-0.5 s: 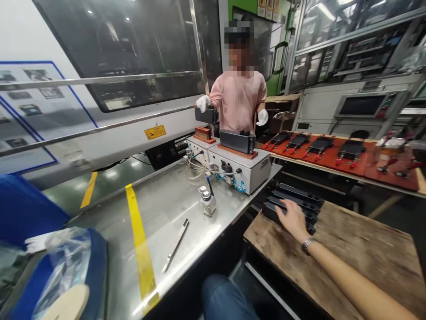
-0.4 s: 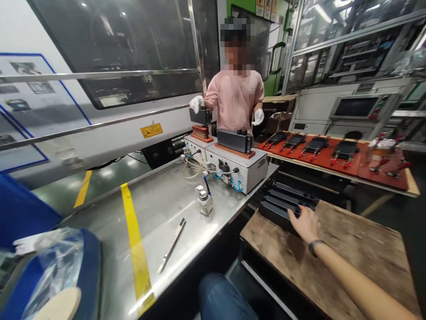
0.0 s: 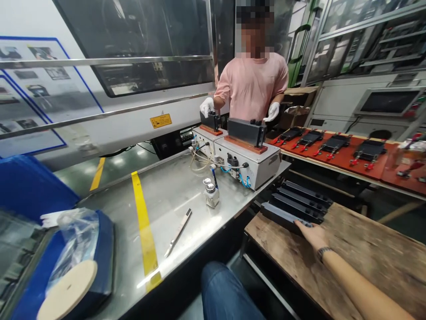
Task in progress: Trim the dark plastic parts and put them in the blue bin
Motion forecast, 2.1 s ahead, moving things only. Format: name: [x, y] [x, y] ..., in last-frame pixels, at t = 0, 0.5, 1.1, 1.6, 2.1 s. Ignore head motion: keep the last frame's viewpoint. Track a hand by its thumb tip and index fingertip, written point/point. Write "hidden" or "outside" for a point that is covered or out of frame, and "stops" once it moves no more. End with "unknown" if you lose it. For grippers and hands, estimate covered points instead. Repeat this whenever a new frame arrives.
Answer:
dark plastic housing: [285, 219] outside outside outside hidden
slim trimming knife: [178, 233] [178, 233] [184, 230] outside hidden
right hand: [295, 216]/[302, 222] outside/[206, 301] [194, 228]/[197, 228] outside outside

